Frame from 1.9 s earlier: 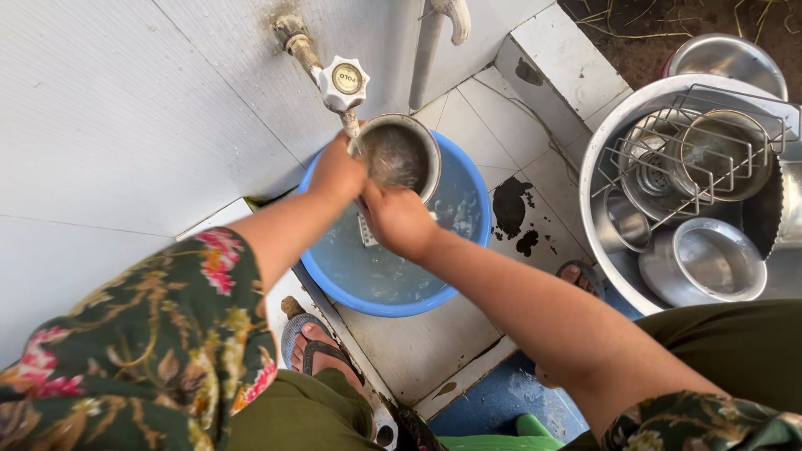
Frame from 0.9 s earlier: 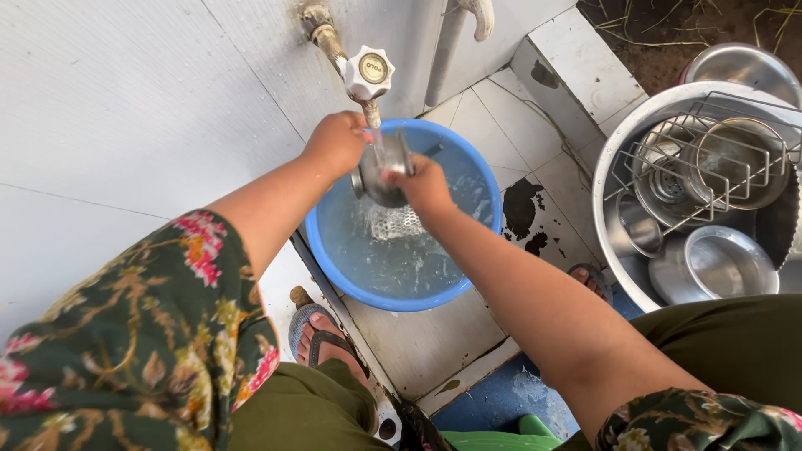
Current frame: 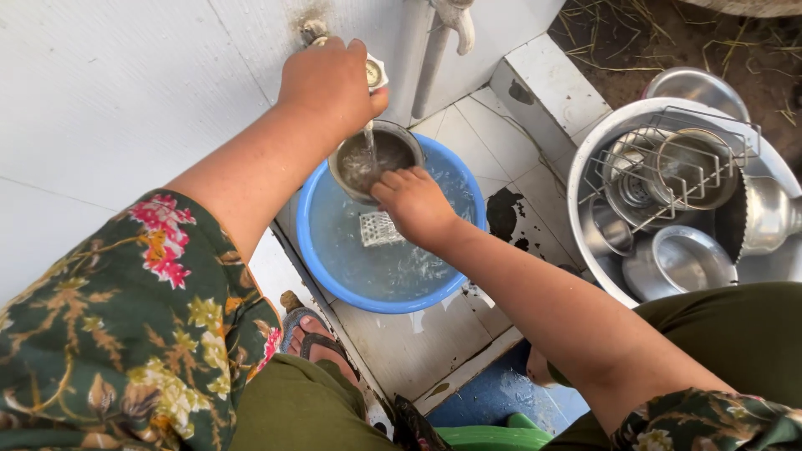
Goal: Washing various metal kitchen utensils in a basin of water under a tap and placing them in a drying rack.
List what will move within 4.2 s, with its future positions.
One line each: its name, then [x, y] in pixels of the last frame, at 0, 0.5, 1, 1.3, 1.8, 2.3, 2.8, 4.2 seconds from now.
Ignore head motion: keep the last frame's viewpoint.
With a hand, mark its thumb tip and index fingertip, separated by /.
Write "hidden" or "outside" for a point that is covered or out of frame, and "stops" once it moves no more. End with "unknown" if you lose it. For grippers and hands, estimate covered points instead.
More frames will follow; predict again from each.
small round steel pot with copper base: [375, 162] [469, 137] [753, 104] [779, 191] [735, 243] [699, 251] [690, 252] [690, 252]
left hand: [384, 89]/[350, 62] [359, 105]/[360, 56] [555, 126]/[584, 74] [584, 174]/[599, 136] [560, 213]/[574, 180] [551, 216]/[564, 184] [541, 215]/[552, 183] [546, 208]/[553, 176]
right hand: [384, 209]/[381, 201] [478, 96]/[462, 103] [738, 74]/[688, 91] [684, 203]/[703, 202] [652, 280]/[661, 270] [626, 282]/[634, 273] [615, 269]/[619, 269] [657, 242]/[645, 237]

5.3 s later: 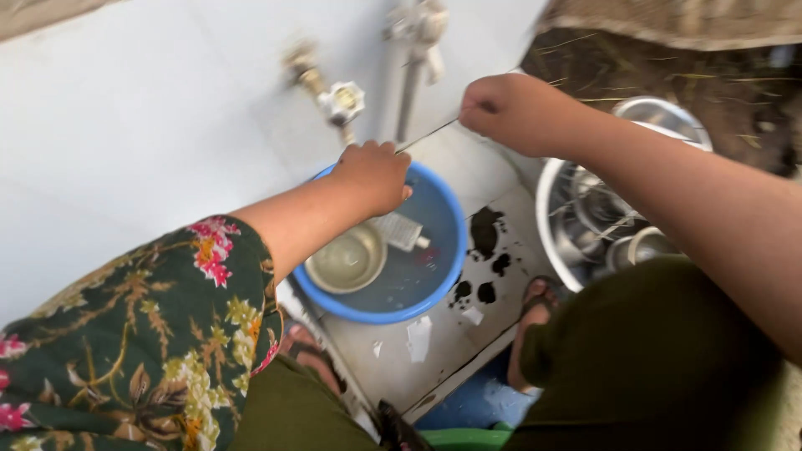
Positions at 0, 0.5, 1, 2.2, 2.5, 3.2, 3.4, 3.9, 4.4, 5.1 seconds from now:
steel bowl with perforated pedestal foot: [345, 256] [345, 256] [348, 240] [351, 207] [349, 204] [349, 203] [348, 201] [346, 198] [350, 196] [377, 176]
left hand: [405, 194]/[396, 167] [359, 164]/[362, 154] [338, 124]/[368, 92] [347, 127]/[316, 94] [361, 133]/[334, 98] [348, 131]/[335, 91] [348, 129]/[337, 90] [343, 129]/[337, 92] [321, 173]/[311, 155] [334, 185]/[329, 165]
right hand: [463, 117]/[479, 128] [380, 269]/[374, 268] [379, 270]/[375, 268] [357, 178]/[362, 185] [350, 176]/[359, 178] [357, 173]/[362, 182] [358, 171]/[363, 182] [357, 166]/[363, 181] [364, 178]/[362, 181] [358, 240]/[346, 205]

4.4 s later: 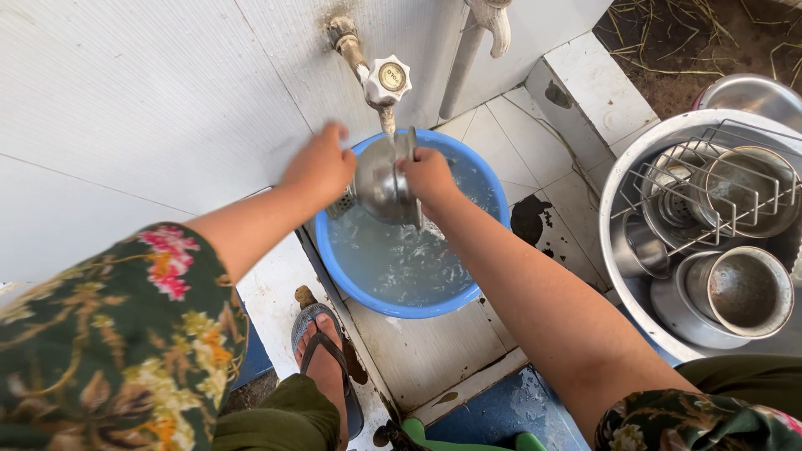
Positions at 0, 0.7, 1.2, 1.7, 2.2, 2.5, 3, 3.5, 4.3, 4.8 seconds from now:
steel bowl with perforated pedestal foot: [381, 180] [414, 161] [412, 176] [398, 175] [402, 177] [408, 163] [417, 168] [380, 170] [390, 173] [374, 190]
left hand: [350, 154]/[340, 132] [363, 168]/[359, 142] [366, 170]/[363, 136] [361, 174]/[357, 160] [365, 178]/[370, 147] [365, 177]/[356, 138] [370, 158]/[380, 115] [341, 146]/[345, 128] [402, 162]/[399, 133] [390, 124]/[388, 131]
right hand: [398, 160]/[395, 163] [388, 235]/[377, 194] [415, 225]/[392, 195] [408, 231]/[404, 222] [417, 228]/[411, 221] [382, 221]/[377, 203] [372, 241]/[365, 198] [396, 225]/[388, 224] [432, 135]/[408, 151] [407, 143]/[384, 155]

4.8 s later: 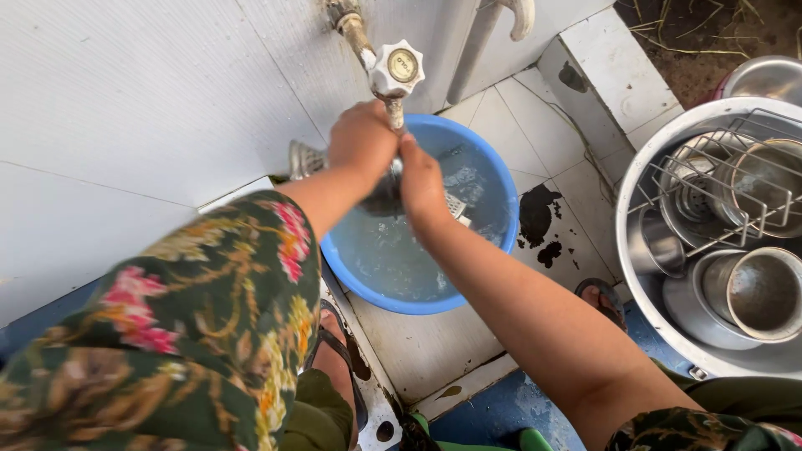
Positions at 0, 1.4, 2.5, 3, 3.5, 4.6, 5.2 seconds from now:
steel bowl with perforated pedestal foot: [373, 185] [386, 148] [382, 146] [434, 160] [427, 152] [450, 159] [447, 175]
left hand: [390, 116]/[388, 123] [346, 135]/[384, 144] [337, 132]/[374, 135] [385, 177]/[384, 165] [397, 203]/[393, 151] [424, 153]/[409, 124] [385, 106]/[384, 124]
right hand: [409, 136]/[384, 148] [421, 119]/[406, 130] [405, 121]/[403, 142] [465, 130]/[457, 144] [436, 148]/[441, 154] [490, 140]/[479, 151] [505, 158]/[483, 157]

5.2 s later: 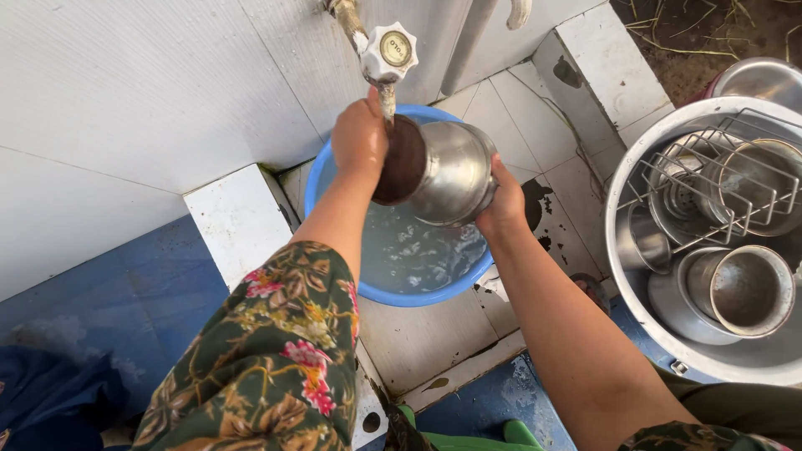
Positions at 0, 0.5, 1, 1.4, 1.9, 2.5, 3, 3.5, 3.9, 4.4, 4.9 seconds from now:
steel bowl with perforated pedestal foot: [440, 170] [422, 176] [447, 168] [430, 170] [430, 161] [384, 165] [383, 160] [389, 133] [394, 166] [357, 168] [386, 166]
left hand: [378, 97]/[377, 116] [347, 84]/[359, 117] [416, 133]/[410, 111] [390, 149]/[376, 121] [386, 135]/[352, 104] [384, 114]/[397, 112] [367, 113]/[355, 142] [373, 134]/[354, 139] [351, 157]/[356, 114] [320, 147]/[328, 127] [389, 91]/[418, 53]
right hand: [500, 155]/[477, 153] [476, 151]/[458, 153] [504, 151]/[485, 151] [481, 147]/[463, 147] [457, 136]/[455, 155] [424, 130]/[413, 155] [417, 129]/[403, 149] [360, 183]/[363, 170] [417, 215]/[394, 182] [386, 227]/[380, 220] [415, 224]/[403, 220]

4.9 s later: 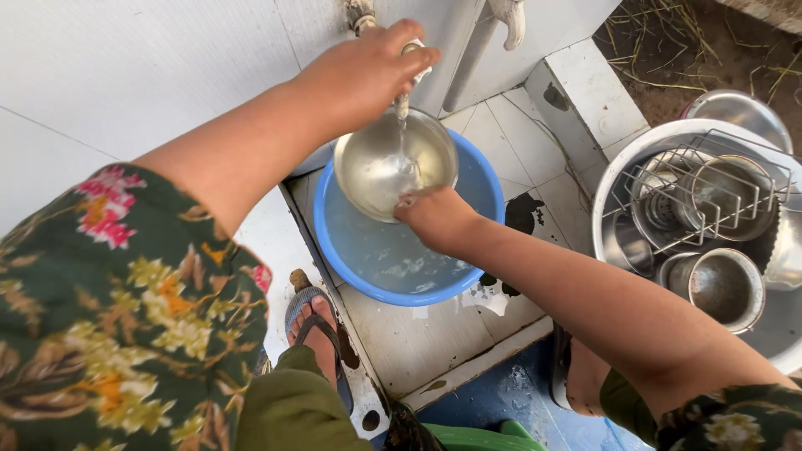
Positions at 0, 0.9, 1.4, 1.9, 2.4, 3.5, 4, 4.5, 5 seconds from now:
steel bowl with perforated pedestal foot: [395, 163] [402, 181] [405, 166] [405, 168] [408, 174] [620, 135] [613, 145] [648, 171] outside
white star-shaped tap knob: [412, 60] [407, 61] [406, 60] [406, 60] [410, 58] [369, 58] [369, 58] [369, 58] hidden
left hand: [406, 91]/[432, 60] [413, 82]/[413, 48] unknown
right hand: [420, 216]/[408, 214] [428, 231]/[416, 229] [422, 219]/[411, 217] [421, 218]/[407, 215] [407, 223]/[403, 213] [709, 98]/[659, 114] [696, 129]/[649, 136] [739, 138]/[701, 149] outside

